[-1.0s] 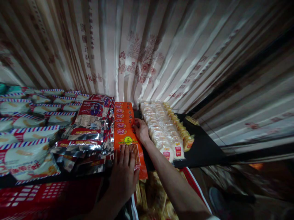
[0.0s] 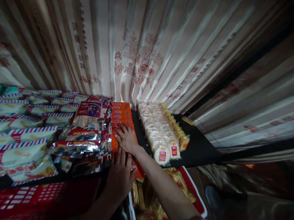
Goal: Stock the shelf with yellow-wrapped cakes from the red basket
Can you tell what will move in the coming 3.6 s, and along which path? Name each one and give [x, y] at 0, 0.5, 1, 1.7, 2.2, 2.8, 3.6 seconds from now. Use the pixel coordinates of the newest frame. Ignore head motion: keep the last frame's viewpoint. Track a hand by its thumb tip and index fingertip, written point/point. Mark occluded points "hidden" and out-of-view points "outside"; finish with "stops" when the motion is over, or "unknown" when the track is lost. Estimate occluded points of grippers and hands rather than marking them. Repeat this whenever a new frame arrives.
right hand: [115, 135]/[114, 129] [126, 136]/[123, 130] [129, 142]/[126, 136] [131, 139]/[125, 136] [116, 121]/[122, 114] stops

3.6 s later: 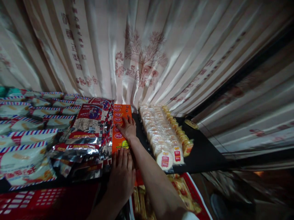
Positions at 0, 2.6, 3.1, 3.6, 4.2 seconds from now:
left hand: [134, 167]/[131, 153] outside unknown
right hand: [117, 125]/[123, 117] outside unknown

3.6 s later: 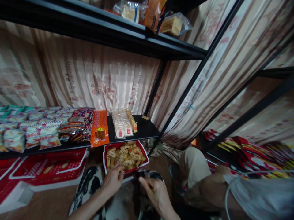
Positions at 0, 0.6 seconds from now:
left hand: [121, 171]/[127, 170] [123, 165]/[126, 162]
right hand: [140, 176]/[147, 195] [129, 169]/[126, 175]

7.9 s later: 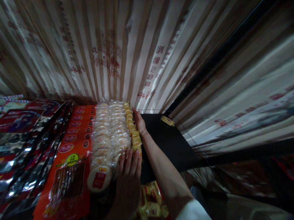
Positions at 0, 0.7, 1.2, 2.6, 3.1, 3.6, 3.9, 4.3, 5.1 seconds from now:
yellow-wrapped cake: hidden hidden hidden [140, 201] [146, 199] [154, 203] [157, 195] [157, 182] [146, 130]
left hand: [139, 171]/[140, 155] [138, 184]/[143, 174] [140, 181]/[146, 168] [128, 214]/[132, 203] [132, 208]/[143, 181] unknown
right hand: [139, 109]/[131, 109] [145, 155]/[142, 144] [146, 151]/[142, 141] [142, 210]/[141, 197] [150, 203]/[140, 188] [154, 205]/[147, 197] [160, 196]/[155, 181] [164, 194]/[159, 185] [148, 133]/[148, 131]

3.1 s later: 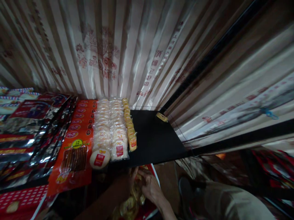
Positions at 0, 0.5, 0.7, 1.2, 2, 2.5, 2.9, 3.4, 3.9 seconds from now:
yellow-wrapped cake: [139, 179] [144, 180] [147, 174] [147, 164] [142, 124] [133, 107] [140, 111] [155, 169] outside
right hand: [141, 182]/[134, 171] [144, 181]/[139, 176] [149, 174]/[146, 164] [152, 171]/[149, 167] [143, 125]/[144, 124] [135, 109]/[136, 109] [142, 112]/[143, 112] [159, 173]/[157, 167] outside/[125, 217]

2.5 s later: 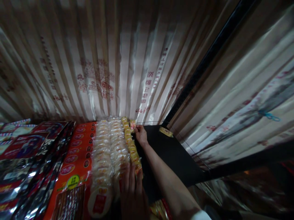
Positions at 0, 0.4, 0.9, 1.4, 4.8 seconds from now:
yellow-wrapped cake: [133, 126] [140, 130] [170, 210] outside outside
left hand: [141, 188]/[142, 171] [142, 195]/[146, 179] outside outside unknown
right hand: [135, 128]/[136, 128] [142, 131]/[144, 130] [176, 216]/[172, 205] outside outside

